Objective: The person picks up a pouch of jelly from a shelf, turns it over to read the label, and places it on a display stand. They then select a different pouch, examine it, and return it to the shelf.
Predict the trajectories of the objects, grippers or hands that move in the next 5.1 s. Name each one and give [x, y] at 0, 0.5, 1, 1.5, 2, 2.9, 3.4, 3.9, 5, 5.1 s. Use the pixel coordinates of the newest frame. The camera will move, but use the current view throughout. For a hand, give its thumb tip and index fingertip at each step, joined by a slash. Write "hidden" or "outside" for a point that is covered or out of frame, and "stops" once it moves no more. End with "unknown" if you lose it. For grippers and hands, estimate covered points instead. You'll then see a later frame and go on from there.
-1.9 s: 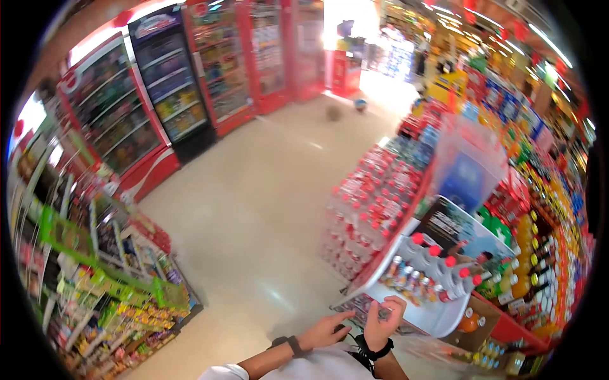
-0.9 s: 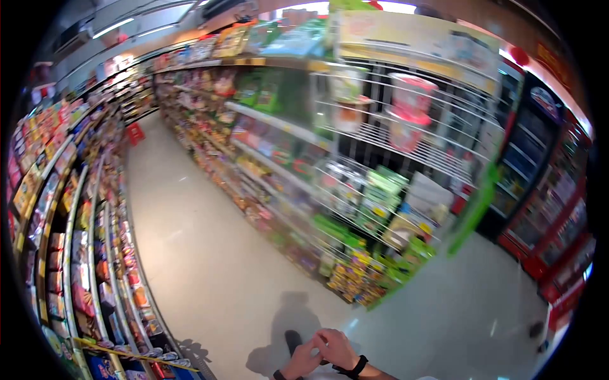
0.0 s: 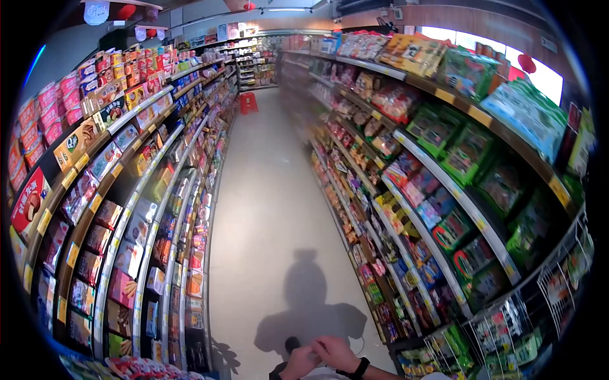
left hand: [321, 353]/[320, 353] [285, 281]/[284, 279] [272, 206]/[272, 204] [270, 176]/[270, 176] [269, 142]/[269, 142] [276, 113]/[275, 113] [269, 107]/[268, 108] [267, 102]/[267, 104] [290, 84]/[291, 84] [293, 82]/[294, 82]
right hand: [314, 345]/[315, 345] [272, 267]/[275, 270] [266, 194]/[267, 198] [266, 166]/[267, 169] [265, 133]/[267, 136] [275, 109]/[275, 112] [273, 103]/[274, 104] [278, 94]/[281, 94] [301, 78]/[305, 77] [303, 78]/[307, 76]

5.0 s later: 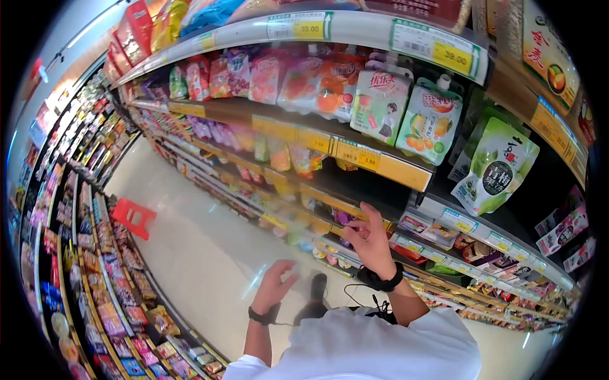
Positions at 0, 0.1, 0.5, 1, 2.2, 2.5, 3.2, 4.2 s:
blue and yellow jelly pouch with white cap: hidden hidden hidden hidden [411, 378] outside hidden hidden
left hand: [298, 275]/[294, 264] [298, 256]/[295, 245] [301, 215]/[305, 204] [321, 201]/[327, 190] [406, 373]/[396, 373] outside unknown
right hand: [347, 230]/[359, 206] [345, 216]/[357, 193] [347, 175]/[348, 168] [333, 174]/[337, 171] outside outside unknown

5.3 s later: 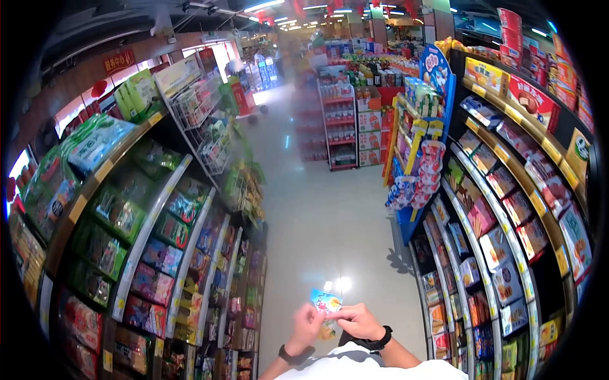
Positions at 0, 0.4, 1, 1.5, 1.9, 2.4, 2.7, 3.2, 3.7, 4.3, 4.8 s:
blue and yellow jelly pouch with white cap: [326, 310] [332, 237] [324, 168] [312, 146] [312, 122] [325, 110] [329, 99] [336, 94] [344, 86] stops
left hand: [324, 312]/[317, 318] [330, 245]/[322, 240] [324, 173]/[321, 170] [311, 150]/[309, 149] [311, 127]/[309, 130] [326, 112]/[323, 114] [329, 101]/[330, 103] [333, 96]/[330, 95] [346, 91]/[344, 89] [347, 91]/[342, 90] [342, 90]/[340, 89]
right hand: [340, 320]/[328, 315] [343, 237]/[337, 235] [330, 165]/[328, 166] [316, 141]/[313, 140] [315, 116]/[313, 116] [327, 110]/[331, 109] [329, 99]/[333, 98] [338, 95]/[340, 96] [345, 86]/[346, 88] [344, 89]/[345, 90] [343, 82]/[343, 81]

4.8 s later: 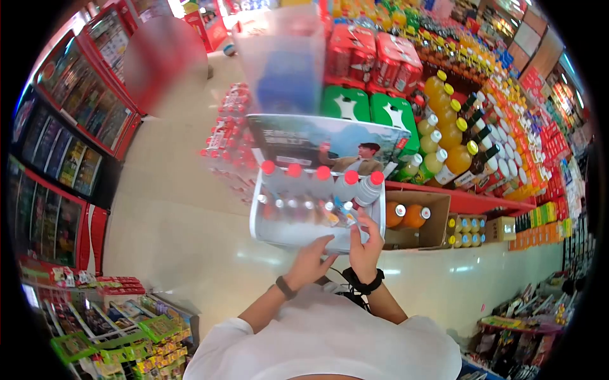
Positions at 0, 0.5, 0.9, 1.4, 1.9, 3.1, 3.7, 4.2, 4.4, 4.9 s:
left hand: [335, 258]/[332, 235] [236, 313]/[229, 303] [196, 369]/[194, 365] outside outside unknown
right hand: [355, 226]/[359, 218] [215, 311]/[213, 306] [181, 378]/[178, 374] outside outside unknown

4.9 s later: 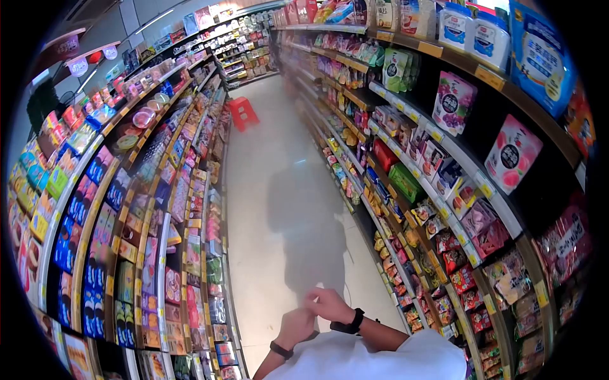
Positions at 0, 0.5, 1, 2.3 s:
left hand: [312, 316]/[316, 314] [300, 236]/[301, 235] [284, 181]/[287, 179] [326, 98]/[330, 92]
right hand: [305, 303]/[304, 299] [292, 221]/[294, 222] [279, 164]/[281, 168] [334, 91]/[337, 87]

